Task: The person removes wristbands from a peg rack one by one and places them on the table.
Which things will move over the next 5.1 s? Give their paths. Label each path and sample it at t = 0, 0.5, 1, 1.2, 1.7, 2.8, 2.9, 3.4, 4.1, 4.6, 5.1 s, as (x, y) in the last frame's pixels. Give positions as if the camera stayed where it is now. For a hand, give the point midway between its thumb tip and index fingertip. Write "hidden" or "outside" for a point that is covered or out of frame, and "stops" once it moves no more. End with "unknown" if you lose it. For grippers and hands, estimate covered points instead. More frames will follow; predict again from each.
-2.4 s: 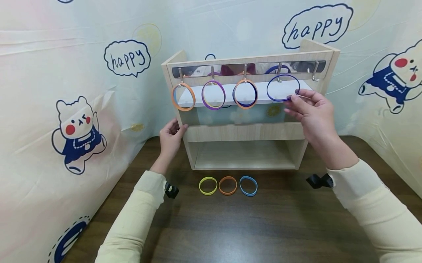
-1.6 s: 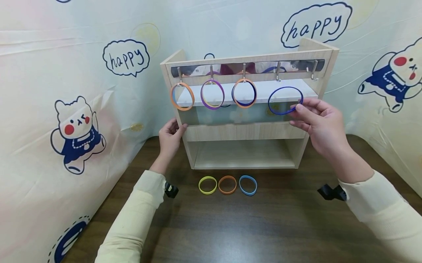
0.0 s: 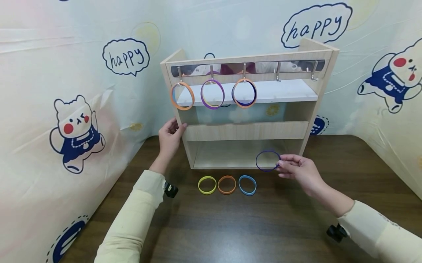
dark blue wristband: (268, 161) (268, 171) (269, 179) (269, 182) (268, 185) stops
right hand: (273, 161) (274, 172) (273, 180) (273, 182) (273, 185) (272, 186) (273, 186) (273, 170) (267, 141) (258, 123) (250, 108)

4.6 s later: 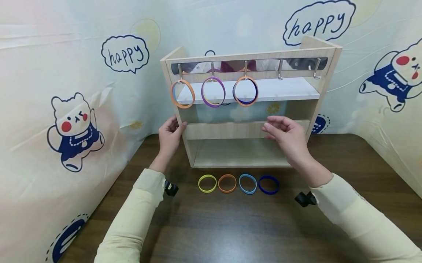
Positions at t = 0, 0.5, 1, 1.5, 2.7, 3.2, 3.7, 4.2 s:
orange wristband: (245, 91) (245, 91) (245, 91) (245, 92) (248, 93) (248, 92) (246, 94) (246, 102)
right hand: (259, 122) (251, 107) (247, 102) (246, 101) (251, 100) (252, 96) (252, 94) (254, 100)

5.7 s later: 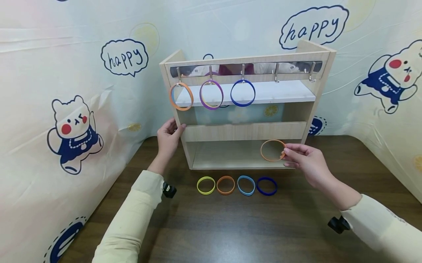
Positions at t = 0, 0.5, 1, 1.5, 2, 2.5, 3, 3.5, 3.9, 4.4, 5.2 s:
orange wristband: (273, 150) (280, 164) (287, 174) (292, 181) (291, 185) stops
right hand: (278, 149) (284, 163) (292, 172) (295, 181) (294, 185) (293, 186) (294, 187) (292, 171) (281, 156) (265, 136) (251, 113)

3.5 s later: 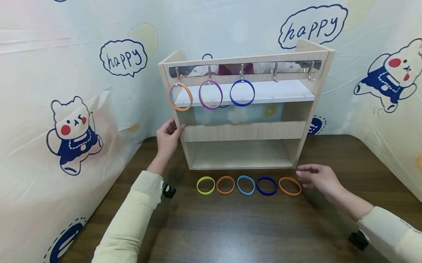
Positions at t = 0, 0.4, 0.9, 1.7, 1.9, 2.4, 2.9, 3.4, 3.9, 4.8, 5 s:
dark blue wristband: (242, 93) (242, 93) (242, 93) (242, 93) (242, 93) (241, 93) (241, 93) (241, 92) (242, 87) (240, 113) (237, 125)
right hand: (291, 171) (281, 155) (264, 136) (251, 113) (248, 108) (241, 103) (240, 101) (242, 98) (246, 93) (245, 115) (242, 125)

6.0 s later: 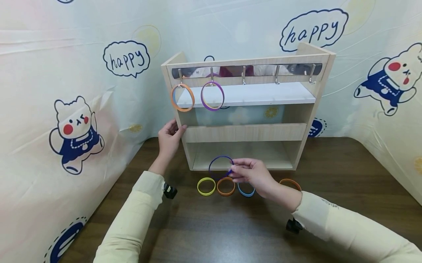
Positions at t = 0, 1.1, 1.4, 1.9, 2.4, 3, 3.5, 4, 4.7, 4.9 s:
dark blue wristband: (222, 168) (204, 200) (204, 203) (204, 207) stops
right hand: (225, 166) (208, 196) (207, 198) (205, 202) (204, 203) (204, 204) (205, 203) (206, 190) (210, 154) (212, 142)

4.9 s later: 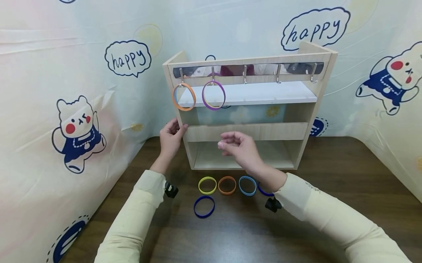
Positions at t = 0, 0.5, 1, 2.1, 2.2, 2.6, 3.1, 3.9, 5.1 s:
purple wristband: (214, 95) (214, 95) (214, 95) (213, 95) (213, 95) (212, 95) (209, 98) (212, 127) (222, 176)
right hand: (213, 141) (217, 117) (216, 107) (214, 101) (215, 100) (215, 97) (213, 100) (217, 123) (225, 168)

